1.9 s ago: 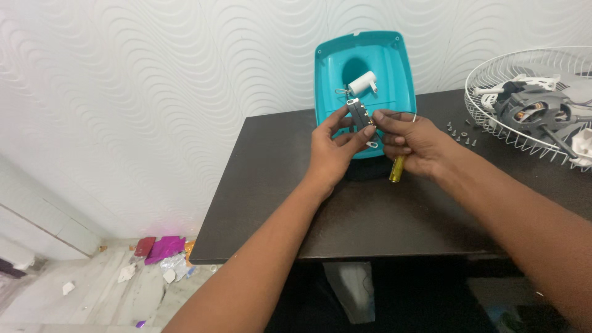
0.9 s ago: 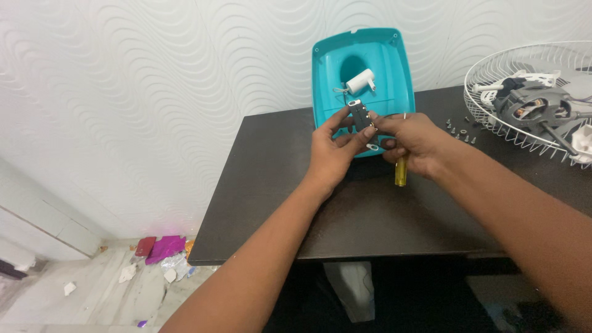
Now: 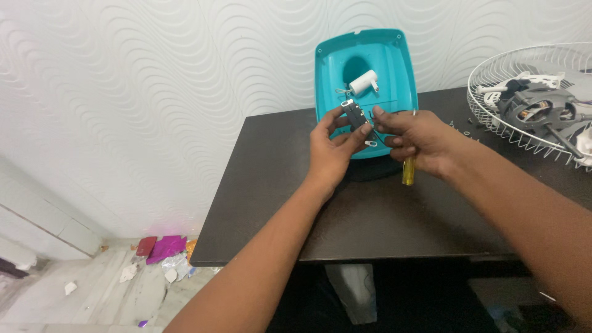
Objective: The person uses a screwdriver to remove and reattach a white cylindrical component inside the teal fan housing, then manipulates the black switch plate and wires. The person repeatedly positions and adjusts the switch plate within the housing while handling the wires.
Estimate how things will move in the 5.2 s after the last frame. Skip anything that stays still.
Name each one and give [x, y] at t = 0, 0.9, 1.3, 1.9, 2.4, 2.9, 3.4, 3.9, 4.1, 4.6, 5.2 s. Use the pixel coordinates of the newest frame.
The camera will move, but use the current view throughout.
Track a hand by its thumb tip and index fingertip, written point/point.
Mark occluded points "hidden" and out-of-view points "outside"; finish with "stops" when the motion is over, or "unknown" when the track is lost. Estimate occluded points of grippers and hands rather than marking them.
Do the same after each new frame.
black switch plate: [357, 118] [360, 120] [386, 104] [370, 127] [366, 129] [365, 128] [367, 129] [368, 123] [367, 124] [368, 129] [364, 129]
left hand: [368, 126]/[352, 108] [363, 116]/[342, 117] [361, 131]/[305, 96] [331, 125]/[326, 116] [330, 127]/[326, 119] [335, 131]/[326, 116] [339, 136]/[313, 101] [355, 130]/[349, 108] [352, 131]/[349, 117] [347, 139]/[345, 126] [350, 143]/[340, 127]
right hand: [379, 108]/[383, 121] [360, 140]/[355, 108] [380, 116]/[378, 94] [374, 139]/[367, 122] [369, 139]/[364, 122] [365, 138]/[361, 121] [367, 138]/[362, 120] [367, 135]/[365, 116] [366, 135]/[364, 116] [369, 141]/[362, 118] [382, 136]/[385, 120]

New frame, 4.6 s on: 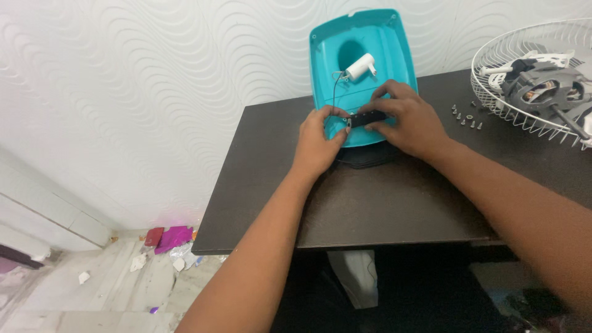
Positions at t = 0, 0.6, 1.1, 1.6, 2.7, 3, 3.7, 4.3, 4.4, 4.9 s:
left hand: [347, 128]/[345, 115] [350, 132]/[339, 116] [347, 130]/[342, 114] [349, 135]/[344, 116] [351, 124]/[344, 117] [354, 123]/[345, 122] [350, 120]/[341, 125] [348, 120]/[343, 122] [348, 120]/[342, 122] [350, 116]/[338, 105]
right hand: [369, 130]/[362, 106] [383, 125]/[386, 108] [382, 122]/[385, 107] [370, 129]/[363, 109] [367, 122]/[364, 105] [368, 123]/[366, 105] [366, 122]/[364, 104] [369, 121]/[364, 103] stops

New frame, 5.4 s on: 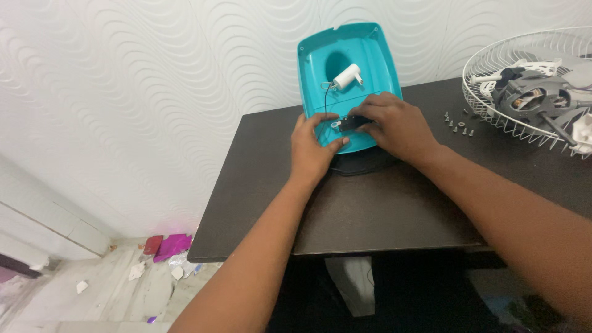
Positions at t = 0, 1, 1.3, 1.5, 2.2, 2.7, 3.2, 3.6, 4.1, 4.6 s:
left hand: [347, 142]/[335, 118] [343, 139]/[332, 118] [343, 137]/[331, 122] [340, 133]/[327, 118] [342, 132]/[328, 123] [341, 134]/[324, 121] [341, 139]/[325, 130] [338, 141]/[326, 131] [339, 136]/[330, 125] [334, 133]/[330, 123]
right hand: [363, 130]/[354, 114] [360, 132]/[351, 116] [359, 136]/[349, 113] [370, 133]/[364, 93] [378, 120]/[380, 106] [379, 125]/[385, 113] [379, 130]/[385, 119] [377, 131]/[383, 115] [351, 137]/[345, 116] [352, 134]/[348, 118]

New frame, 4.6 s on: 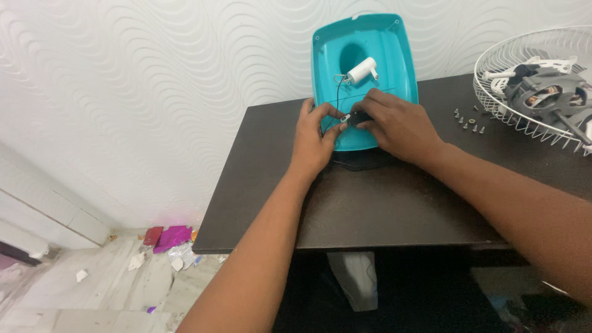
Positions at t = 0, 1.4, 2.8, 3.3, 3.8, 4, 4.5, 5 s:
teal fan housing: [364, 81] [369, 71] [375, 92] [373, 91] [371, 90] [369, 88] [365, 89] [360, 87]
black switch plate: [359, 117] [358, 88] [357, 122] [359, 122] [358, 124] stops
left hand: [344, 125]/[340, 116] [319, 51]/[313, 24] [342, 111]/[333, 105] [343, 110]/[333, 104] [347, 113]/[328, 103] [345, 112]/[326, 104] [341, 115]/[326, 109] [343, 120]/[329, 112]
right hand: [361, 127]/[359, 111] [349, 99]/[343, 76] [365, 133]/[364, 102] [374, 148]/[383, 132] [361, 144]/[382, 140] [360, 141]/[381, 135] [362, 144]/[381, 139] [366, 142]/[379, 135]

